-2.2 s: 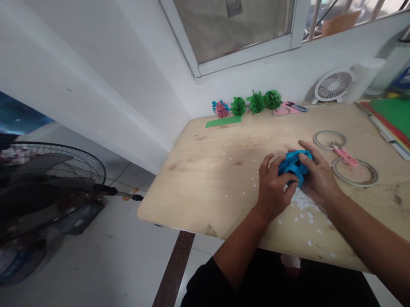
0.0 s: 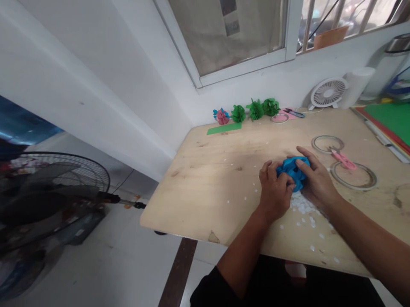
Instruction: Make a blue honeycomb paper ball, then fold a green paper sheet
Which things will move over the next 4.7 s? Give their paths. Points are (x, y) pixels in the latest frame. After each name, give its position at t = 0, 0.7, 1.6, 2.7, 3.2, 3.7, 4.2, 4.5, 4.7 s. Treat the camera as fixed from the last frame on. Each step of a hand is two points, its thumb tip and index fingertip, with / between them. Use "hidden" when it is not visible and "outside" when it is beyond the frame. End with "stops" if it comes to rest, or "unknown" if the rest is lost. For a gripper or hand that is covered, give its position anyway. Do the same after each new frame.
blue honeycomb paper ball: (293, 173) (296, 170) (296, 171) (296, 170) (296, 171) (293, 174) (291, 177) (289, 173) (274, 165)
left hand: (293, 185)/(291, 184) (292, 185)/(290, 184) (288, 182)/(291, 186) (292, 181)/(292, 183) (295, 184)/(295, 186) (281, 171)/(274, 162) (291, 177)/(284, 161) (287, 175)/(285, 162) (274, 168)/(272, 158)
right hand: (295, 160)/(296, 149) (299, 157)/(302, 147) (298, 158)/(300, 148) (300, 156)/(304, 147) (298, 159)/(301, 148) (297, 158)/(297, 148) (295, 162)/(289, 150) (300, 157)/(297, 146) (296, 162)/(294, 158)

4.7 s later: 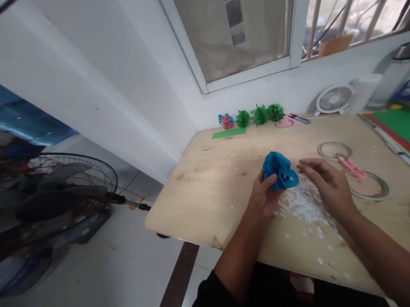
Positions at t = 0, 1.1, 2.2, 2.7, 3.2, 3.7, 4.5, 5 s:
left hand: (279, 175)/(277, 164) (278, 174)/(271, 161) (282, 175)/(271, 163) (282, 174)/(272, 164) (283, 173)/(272, 165) (281, 176)/(270, 166) (293, 183)/(296, 187) (289, 180)/(287, 184)
right hand: (302, 168)/(300, 164) (293, 179)/(291, 177) (293, 179)/(289, 179) (291, 179)/(289, 181) (288, 182)/(290, 183) (290, 177)/(291, 181) stops

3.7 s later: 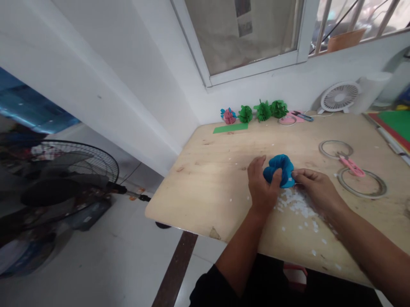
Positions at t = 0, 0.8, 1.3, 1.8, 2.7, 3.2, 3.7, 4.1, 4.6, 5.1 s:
left hand: (280, 172)/(270, 161) (292, 179)/(295, 183) (288, 177)/(286, 180) (286, 177)/(285, 181) (287, 177)/(287, 182) (290, 178)/(288, 182) (290, 178)/(287, 182) (285, 179)/(286, 182) (283, 181)/(283, 183) (284, 183)/(286, 179)

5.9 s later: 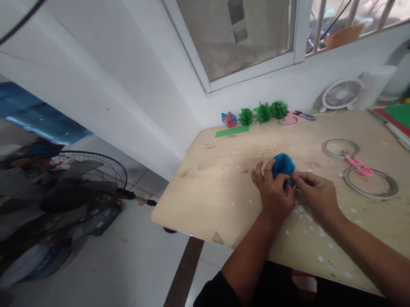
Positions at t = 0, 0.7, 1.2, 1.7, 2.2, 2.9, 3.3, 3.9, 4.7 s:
blue honeycomb paper ball: (283, 168) (283, 168) (282, 170) (280, 172) (279, 173) (274, 174) (275, 176) stops
left hand: (285, 185)/(289, 180) (289, 183)/(289, 183) (290, 194)/(288, 197) (272, 196)/(276, 195) (282, 192)/(281, 187) (279, 188)/(276, 189) (273, 189)/(274, 187) (276, 192)/(273, 188) (268, 193)/(270, 189)
right hand: (292, 177)/(290, 177) (292, 177)/(291, 177) (292, 176)/(290, 176) (292, 177)/(290, 176) (292, 179)/(289, 178) (287, 184)/(285, 180) (286, 185)/(284, 182) (283, 190)/(279, 185) (280, 196)/(275, 188)

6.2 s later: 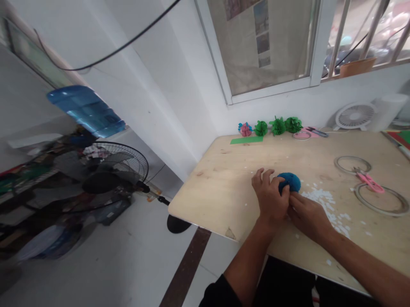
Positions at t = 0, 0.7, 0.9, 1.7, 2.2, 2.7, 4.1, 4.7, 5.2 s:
left hand: (284, 187)/(284, 182) (281, 187)/(282, 183) (280, 187)/(282, 183) (280, 188)/(281, 184) (279, 188)/(281, 182) (279, 189)/(281, 182) (283, 183)/(281, 183) (278, 184)/(280, 185) (272, 183)/(273, 183)
right hand: (288, 204)/(284, 203) (287, 205)/(282, 205) (286, 205)/(283, 205) (287, 205)/(282, 204) (288, 205)/(282, 204) (288, 206)/(280, 201) (285, 205)/(280, 205) (287, 207)/(278, 206) (289, 205)/(277, 196)

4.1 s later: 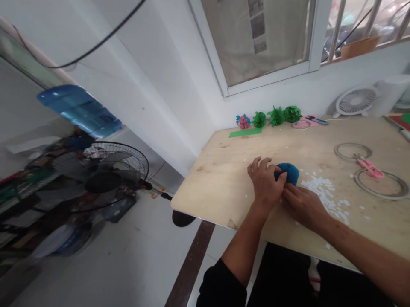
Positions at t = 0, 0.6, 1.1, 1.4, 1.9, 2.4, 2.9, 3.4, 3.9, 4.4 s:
left hand: (283, 173)/(281, 173) (278, 174)/(280, 175) (272, 173)/(273, 174) (274, 175)/(276, 176) (280, 176)/(278, 174) (279, 174)/(279, 175) (275, 177)/(277, 172) (282, 181)/(274, 174) (275, 179)/(276, 177) (272, 178)/(273, 171)
right hand: (285, 194)/(280, 194) (287, 196)/(278, 195) (288, 194)/(276, 186) (293, 181)/(291, 168) stops

